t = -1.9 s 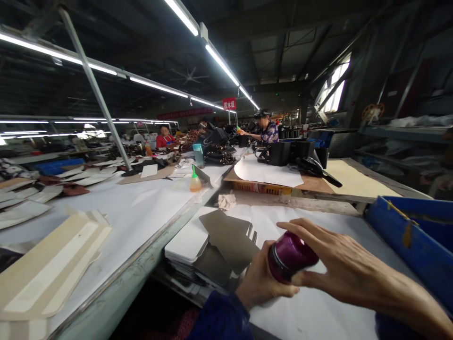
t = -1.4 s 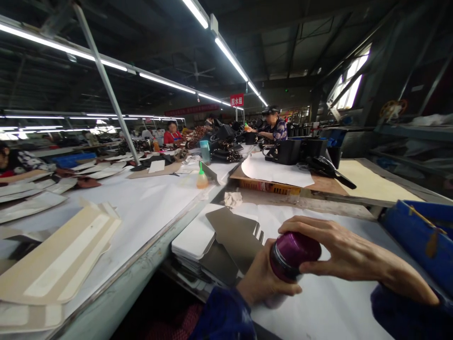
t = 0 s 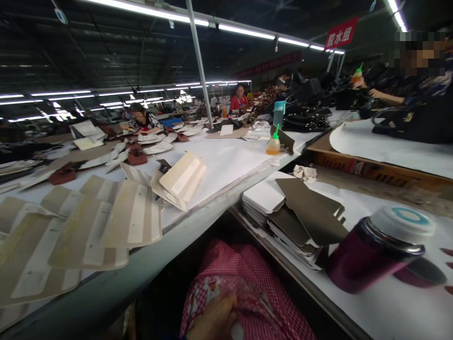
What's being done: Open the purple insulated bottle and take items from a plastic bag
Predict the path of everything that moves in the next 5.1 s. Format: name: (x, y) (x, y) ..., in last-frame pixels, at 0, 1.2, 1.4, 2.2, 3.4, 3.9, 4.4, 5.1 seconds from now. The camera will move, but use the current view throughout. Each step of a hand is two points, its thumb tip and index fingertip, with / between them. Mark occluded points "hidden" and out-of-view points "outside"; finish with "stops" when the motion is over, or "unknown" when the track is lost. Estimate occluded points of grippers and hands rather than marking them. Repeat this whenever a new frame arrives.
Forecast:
left hand: (228, 318)/(236, 312) (228, 262)/(229, 270) (221, 258)/(225, 266) (211, 337)/(219, 299) (218, 290)/(225, 276) (225, 288)/(232, 285) (218, 317)/(218, 320) (250, 243)/(255, 239)

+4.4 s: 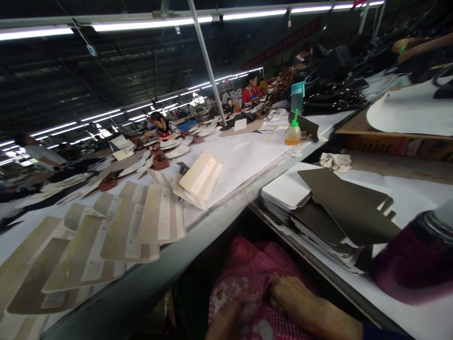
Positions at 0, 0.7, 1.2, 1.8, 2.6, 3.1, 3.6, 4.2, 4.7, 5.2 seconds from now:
clear plastic bag: hidden (275, 252) (318, 237) (321, 253) (325, 239) (338, 253) (351, 250) (370, 276) (368, 263) (338, 253)
left hand: (243, 315)/(244, 317) (269, 243)/(274, 240) (295, 226)/(280, 223) (314, 233)/(306, 239) (314, 233)/(304, 244) (299, 231)/(299, 243) (311, 247)/(332, 256) (327, 250)/(334, 262) (313, 238)/(323, 242) (306, 231)/(293, 239)
right hand: (269, 300)/(272, 300) (309, 247)/(288, 238) (335, 230)/(319, 242) (350, 279)/(315, 238) (370, 224)/(369, 220) (374, 232)/(383, 229) (354, 254)/(347, 229) (380, 248)/(375, 234) (409, 225)/(390, 225) (396, 224)/(370, 228)

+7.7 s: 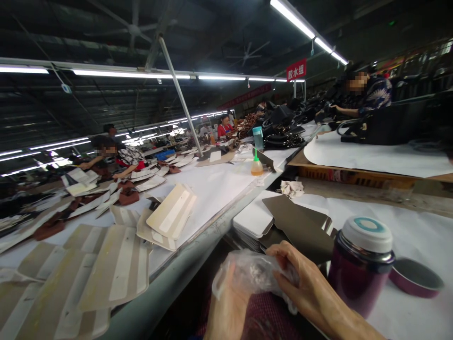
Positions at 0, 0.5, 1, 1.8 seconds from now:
left hand: (233, 254)/(245, 252) (237, 257)/(251, 263) unknown
right hand: (281, 269)/(269, 259) (284, 262)/(276, 257) (289, 257)/(282, 247) (276, 306)/(261, 247)

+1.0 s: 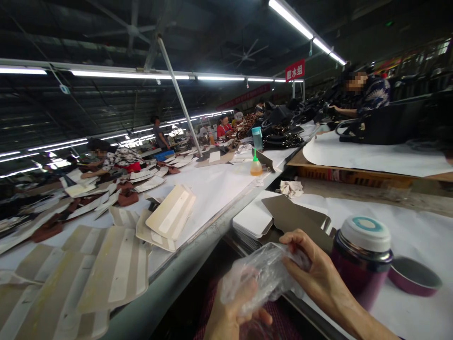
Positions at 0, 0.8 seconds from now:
clear plastic bag: (260, 275) (253, 283)
right hand: (288, 257)/(282, 247) (276, 307)/(260, 247)

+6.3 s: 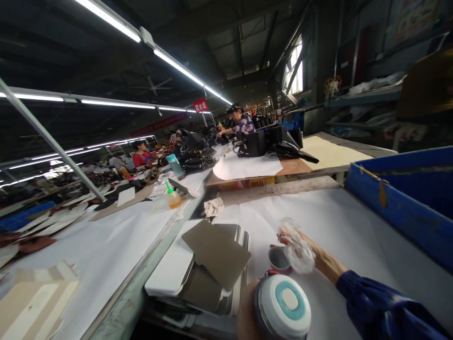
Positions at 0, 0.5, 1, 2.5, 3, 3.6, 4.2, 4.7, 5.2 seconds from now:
purple insulated bottle: hidden hidden (254, 295) (270, 319) (271, 323) (276, 320) (284, 315) (287, 315) (289, 316)
clear plastic bag: (297, 248) (298, 250) (299, 251) (318, 282) (313, 286) (312, 283) (318, 284) stops

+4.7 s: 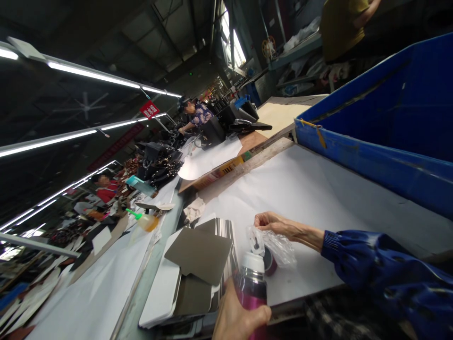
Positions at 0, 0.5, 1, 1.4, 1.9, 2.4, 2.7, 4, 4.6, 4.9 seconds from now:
left hand: (264, 309)/(246, 272) (265, 305)/(251, 275) (261, 301)/(254, 277) (267, 310)/(252, 266) (264, 311)/(243, 266) (265, 306)/(255, 271) (259, 300)/(248, 271) (256, 295)/(249, 279) (255, 293)/(249, 278) (257, 299)/(252, 279)

